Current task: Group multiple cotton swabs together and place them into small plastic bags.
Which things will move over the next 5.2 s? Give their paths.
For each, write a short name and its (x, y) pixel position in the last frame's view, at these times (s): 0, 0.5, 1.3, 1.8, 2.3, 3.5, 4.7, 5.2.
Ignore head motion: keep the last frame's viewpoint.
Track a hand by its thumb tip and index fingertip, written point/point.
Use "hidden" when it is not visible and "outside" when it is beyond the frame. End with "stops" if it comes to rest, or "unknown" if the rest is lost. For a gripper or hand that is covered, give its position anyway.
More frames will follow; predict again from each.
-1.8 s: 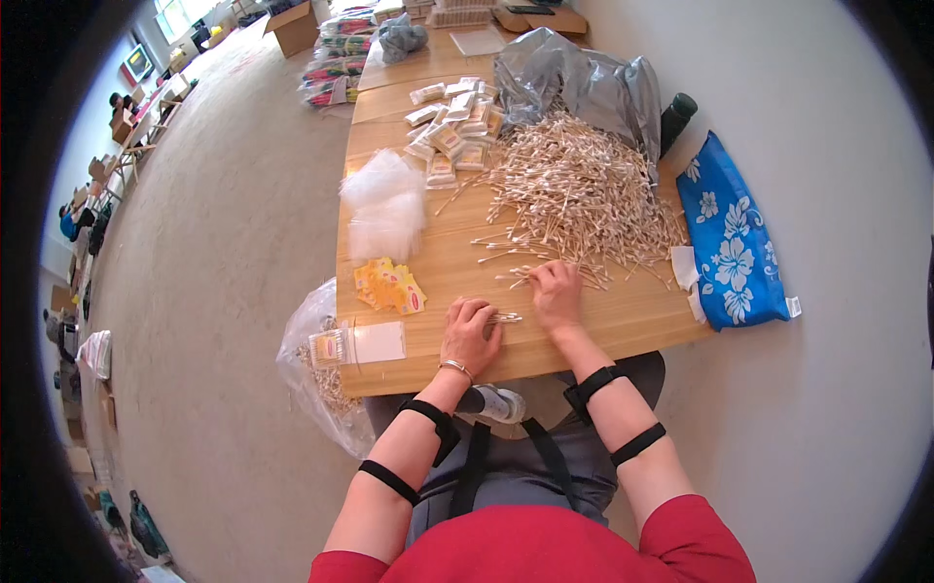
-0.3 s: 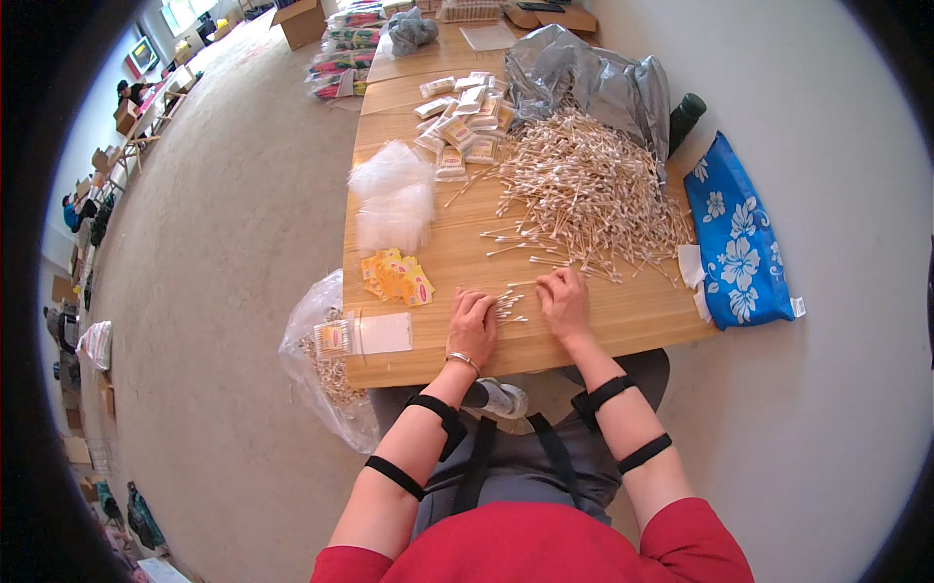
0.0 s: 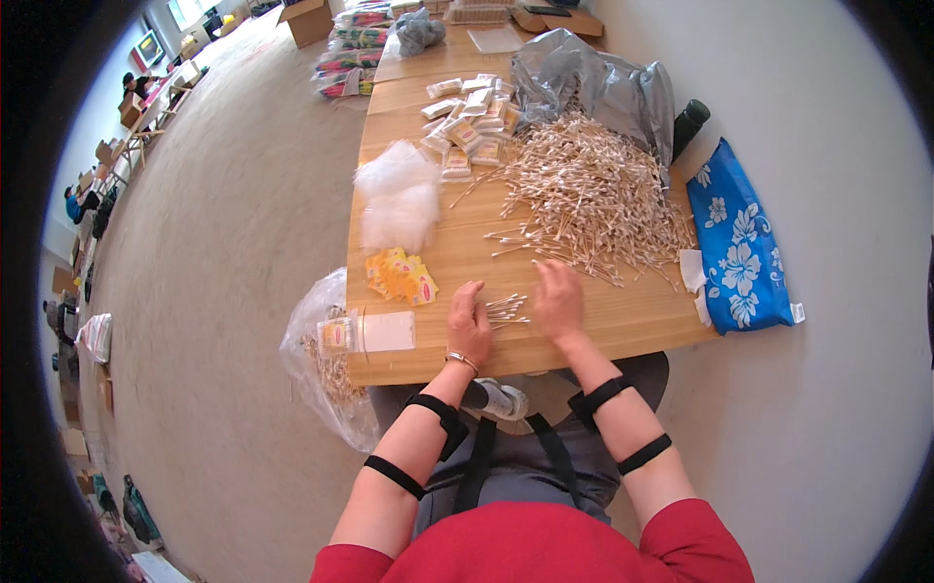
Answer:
bunch of cotton swabs: (504, 310) (485, 313) (488, 305) (478, 306) (483, 307) (478, 313) stops
left hand: (484, 302)/(483, 286) (455, 294)/(458, 278) (455, 291)/(459, 275) (454, 290)/(458, 272) (448, 291)/(457, 274) (444, 290)/(456, 272) (494, 365)/(477, 321) (498, 358)/(476, 315)
right hand: (531, 287)/(540, 264) (480, 350)/(496, 296) (506, 301)/(524, 262) (496, 288)/(499, 258) (550, 276)/(553, 263) (475, 337)/(494, 287) stops

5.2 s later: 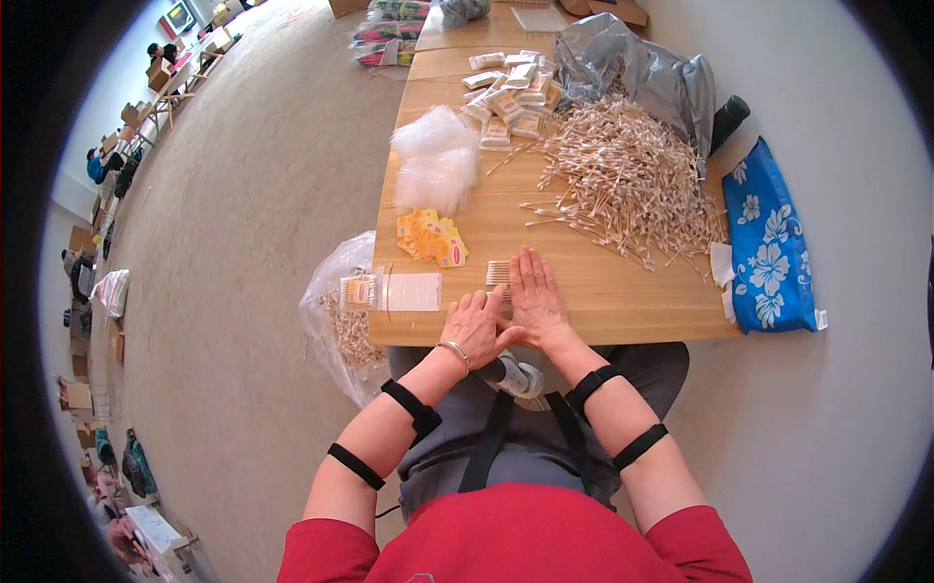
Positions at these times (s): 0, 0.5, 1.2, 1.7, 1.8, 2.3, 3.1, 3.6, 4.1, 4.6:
bunch of cotton swabs: (504, 277) (503, 277) (506, 279) (505, 282) (506, 282) (506, 286) (457, 297) (421, 293) (423, 291) (413, 290)
left hand: (522, 330)/(503, 284) (521, 321)/(501, 275) (522, 306)/(500, 268) (505, 301)/(496, 267) (503, 303)/(496, 264) (502, 300)/(494, 272) (435, 275)/(442, 258) (389, 274)/(405, 257) (399, 272)/(413, 259) (390, 274)/(386, 256)
right hand: (495, 312)/(518, 256) (502, 313)/(518, 256) (505, 307)/(518, 256) (500, 311)/(518, 257) (497, 313)/(517, 257) (496, 320)/(518, 265) (449, 326)/(468, 282) (415, 324)/(434, 276) (418, 321)/(435, 277) (404, 323)/(420, 274)

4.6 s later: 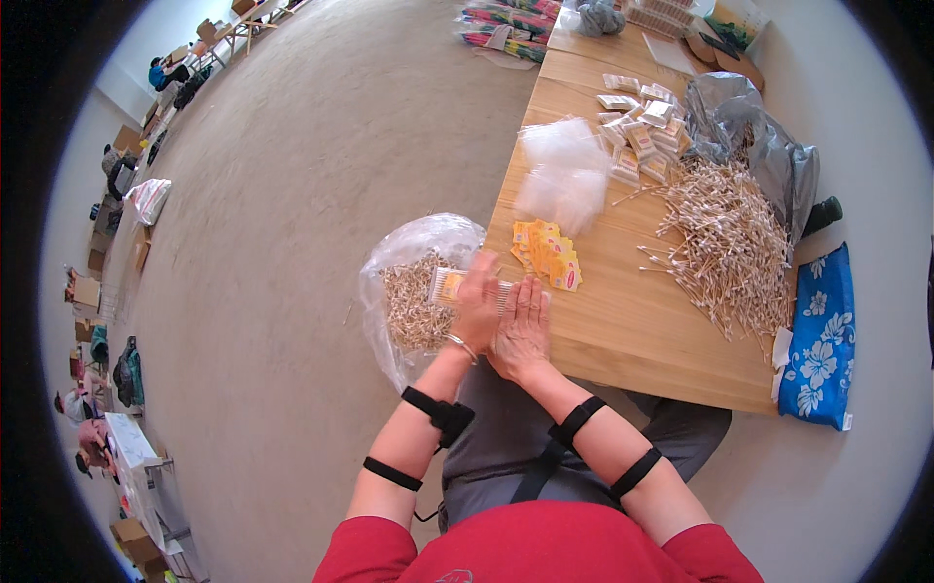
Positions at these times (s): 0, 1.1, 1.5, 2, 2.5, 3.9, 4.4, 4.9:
bunch of cotton swabs: (505, 297) (483, 295) (477, 290) (475, 291) (485, 293) hidden hidden hidden
left hand: (492, 277)/(489, 256) (445, 262)/(449, 273) (448, 260)/(451, 271) (447, 263)/(454, 276) (441, 257)/(451, 264) (562, 304)/(568, 279) (620, 316)/(621, 310) (624, 326)/(627, 322)
right hand: (486, 327)/(517, 283) (462, 322)/(501, 277) (458, 318)/(494, 274) (472, 312)/(493, 272) (492, 294)/(516, 259) (647, 294)/(652, 275) (671, 319)/(677, 308) (636, 295)/(638, 289)

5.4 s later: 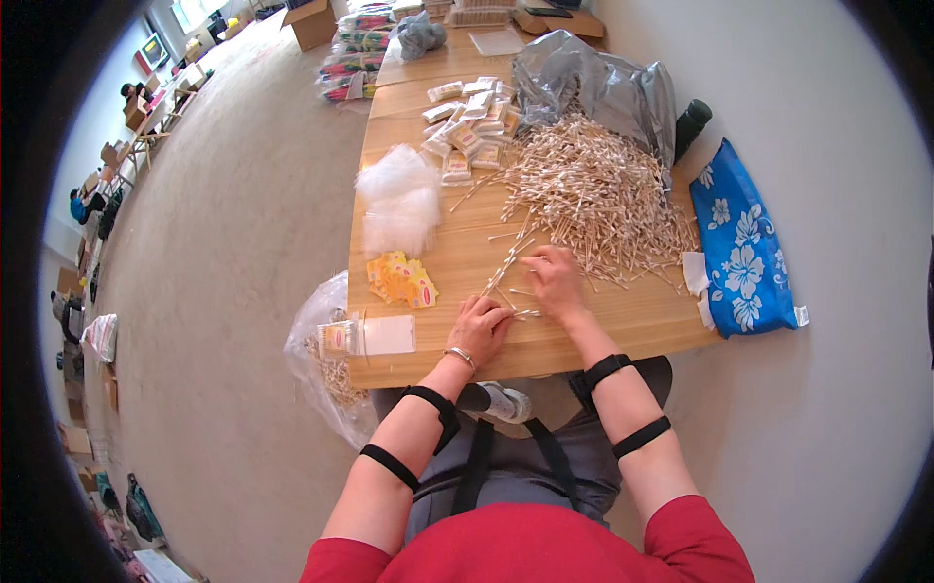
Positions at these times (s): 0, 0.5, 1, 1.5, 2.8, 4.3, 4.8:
bunch of cotton swabs: (518, 313) (514, 305) (516, 303) (514, 302) (518, 301) (487, 297) (478, 307)
left hand: (510, 318)/(512, 313) (507, 314)/(506, 308) (503, 311)/(502, 306) (503, 309)/(498, 285) (507, 312)/(502, 288) (465, 287)/(465, 272) (457, 289)/(454, 270)
right hand: (534, 267)/(531, 261) (520, 293)/(519, 290) (554, 271)/(553, 269) (537, 288)/(532, 275) (545, 291)/(540, 281) (484, 328)/(504, 276) (483, 331)/(490, 286)

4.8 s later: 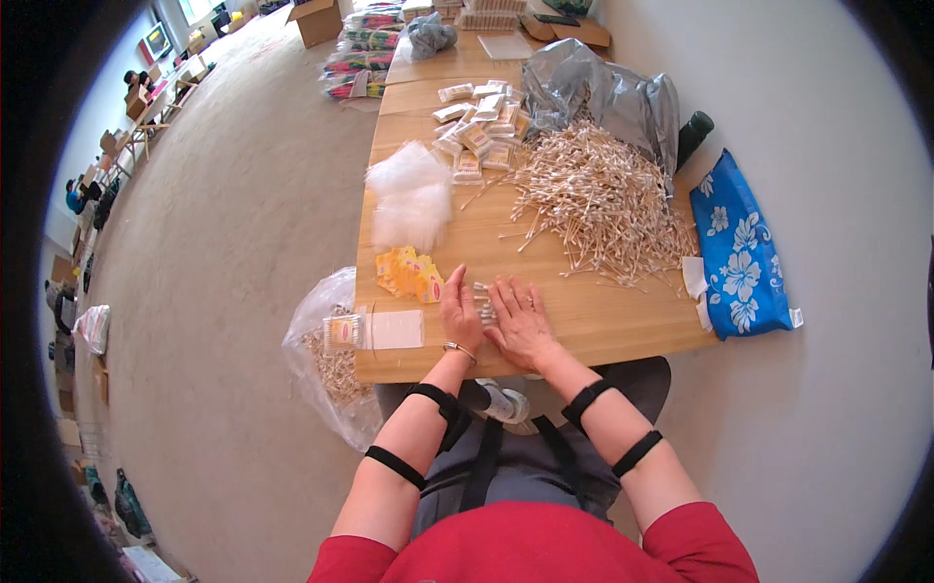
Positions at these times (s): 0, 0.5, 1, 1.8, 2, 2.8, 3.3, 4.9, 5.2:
right hand: (489, 327)/(499, 283) (525, 289)/(532, 264) (503, 322)/(517, 272) (508, 301)/(524, 266) (485, 338)/(505, 284) (524, 287)/(531, 261) (480, 336)/(504, 286) (497, 338)/(505, 287) (495, 337)/(504, 286)

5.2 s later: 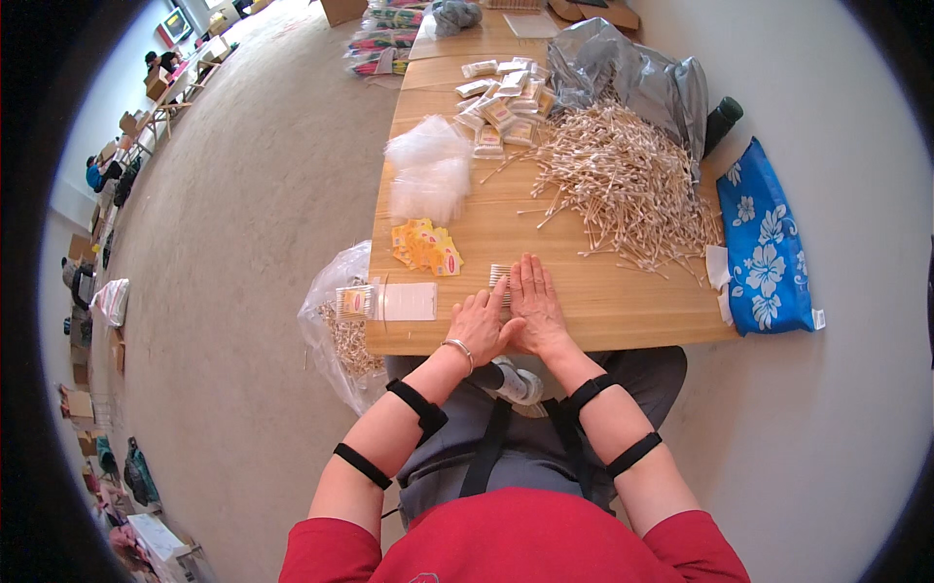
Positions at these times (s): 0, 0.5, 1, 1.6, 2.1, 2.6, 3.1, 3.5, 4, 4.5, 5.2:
bunch of cotton swabs: (504, 284) (504, 283) (506, 285) (505, 284) (501, 288) (497, 295) (485, 301) (430, 299) (412, 303) (406, 302) (382, 301)
single cotton swab: hidden hidden hidden hidden (492, 262) (511, 256) stops
left hand: (520, 324)/(503, 281) (521, 316)/(502, 279) (520, 306)/(501, 272) (512, 298)/(498, 271) (495, 261)/(492, 252) (468, 270)/(477, 256) (461, 276)/(472, 261) (402, 283)/(417, 267) (376, 284)/(398, 268) (349, 288)/(343, 277) (350, 283)/(361, 289)
right hand: (507, 315)/(519, 263) (505, 309)/(519, 261) (502, 311)/(519, 262) (502, 309)/(517, 262) (481, 320)/(517, 262) (485, 318)/(514, 266) (474, 323)/(499, 278) (426, 329)/(445, 286) (410, 333)/(428, 286) (401, 341)/(419, 285) (375, 336)/(393, 284)

